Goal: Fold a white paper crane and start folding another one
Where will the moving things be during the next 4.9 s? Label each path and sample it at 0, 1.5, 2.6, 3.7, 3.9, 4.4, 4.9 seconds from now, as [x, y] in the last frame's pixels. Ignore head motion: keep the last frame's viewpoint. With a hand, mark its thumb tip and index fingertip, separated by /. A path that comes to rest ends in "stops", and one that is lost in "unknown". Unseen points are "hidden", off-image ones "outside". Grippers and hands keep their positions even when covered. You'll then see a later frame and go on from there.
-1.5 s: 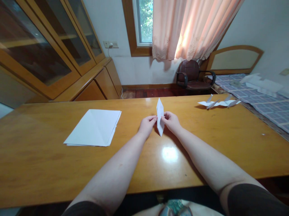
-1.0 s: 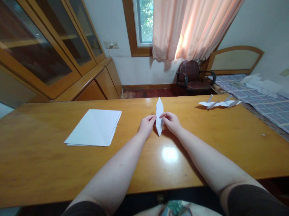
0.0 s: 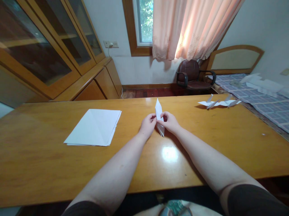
partly folded white paper crane: [160, 118] [159, 117] [157, 120] [155, 121] [154, 120] [147, 116] [152, 117]
left hand: [157, 119]/[158, 116] [158, 117]/[157, 118] [159, 119]/[158, 117] [158, 118]/[156, 117] [156, 117]/[155, 116] [147, 112]/[146, 113] [155, 115]/[152, 114]
right hand: [157, 122]/[160, 118] [160, 116]/[162, 120] [157, 120]/[159, 119] [155, 124]/[159, 127] [156, 125]/[159, 128] [156, 126]/[159, 130] [155, 124]/[156, 128]

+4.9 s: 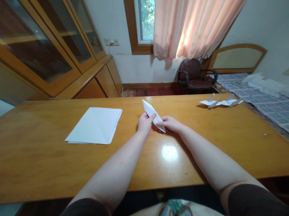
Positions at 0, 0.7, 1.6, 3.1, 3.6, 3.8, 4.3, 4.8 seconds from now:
partly folded white paper crane: [154, 116] [152, 115] [155, 122] [159, 124] [159, 119] [160, 117] [158, 117] [158, 119]
left hand: [156, 114]/[153, 113] [154, 113]/[151, 113] [147, 110]/[146, 111] [157, 117]/[156, 112] [157, 115]/[155, 112] [156, 114]/[155, 112] [157, 116]/[153, 111] [155, 115]/[156, 113]
right hand: [157, 123]/[157, 127] [156, 126]/[157, 128] [158, 128]/[160, 132] [157, 122]/[159, 126] [159, 119]/[158, 121] [160, 117]/[159, 120] [162, 114]/[161, 109] [160, 119]/[158, 116]

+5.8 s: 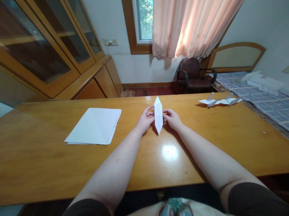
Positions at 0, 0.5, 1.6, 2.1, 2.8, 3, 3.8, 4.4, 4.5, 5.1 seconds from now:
partly folded white paper crane: [158, 115] [158, 116] [159, 107] [154, 112] [156, 121] [158, 118] [158, 121] stops
left hand: [157, 117]/[154, 107] [159, 119]/[156, 110] [149, 110]/[146, 107] [150, 111]/[148, 109] [156, 115]/[154, 108] [155, 114]/[156, 112] [156, 123]/[157, 117] [156, 123]/[157, 123] [157, 122]/[156, 124] [156, 120]/[156, 119]
right hand: [162, 115]/[162, 113] [160, 116]/[163, 113] [166, 110]/[166, 109] [168, 108]/[165, 110] [159, 122]/[155, 119] [160, 119]/[157, 115] [161, 121]/[155, 118] [160, 122]/[157, 122] [160, 122]/[157, 122] [159, 119]/[161, 122]

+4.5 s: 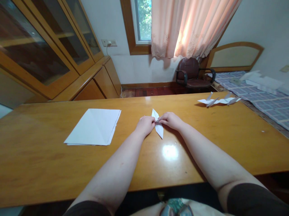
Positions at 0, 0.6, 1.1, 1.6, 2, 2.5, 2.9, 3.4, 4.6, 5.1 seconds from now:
partly folded white paper crane: [158, 123] [157, 123] [157, 124] [157, 125] [160, 126] [160, 126] [161, 126] [160, 127] [161, 130] [163, 132]
left hand: [156, 123]/[156, 124] [156, 120]/[155, 119] [154, 121]/[153, 112] [155, 121]/[155, 117] [159, 124]/[157, 115] [158, 124]/[159, 115] [158, 122]/[158, 114] [158, 122]/[160, 115] [162, 126]/[161, 123] [165, 131]/[164, 124]
right hand: [159, 122]/[157, 122] [158, 119]/[160, 122] [159, 121]/[161, 121] [159, 118]/[161, 119] stops

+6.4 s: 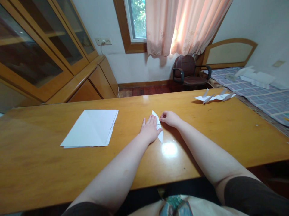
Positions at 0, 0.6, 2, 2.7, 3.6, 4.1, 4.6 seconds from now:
partly folded white paper crane: [158, 126] [159, 127] [158, 127] [157, 126] [156, 125] [157, 126] [157, 120]
right hand: [161, 120]/[162, 119] [159, 120]/[161, 120] [158, 125]/[161, 121] [159, 124]/[161, 121] [158, 118]/[158, 118] [156, 120]/[158, 117] [155, 117]/[156, 115]

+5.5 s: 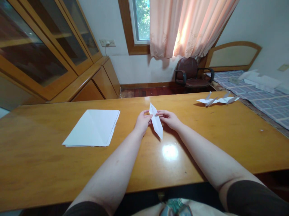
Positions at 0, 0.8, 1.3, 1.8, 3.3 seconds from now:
partly folded white paper crane: [156, 121] [158, 113] [156, 111] stops
left hand: [153, 115]/[150, 111] [158, 121]/[157, 115] [157, 117]/[155, 118] [155, 115]/[154, 117] [156, 117]/[151, 114]

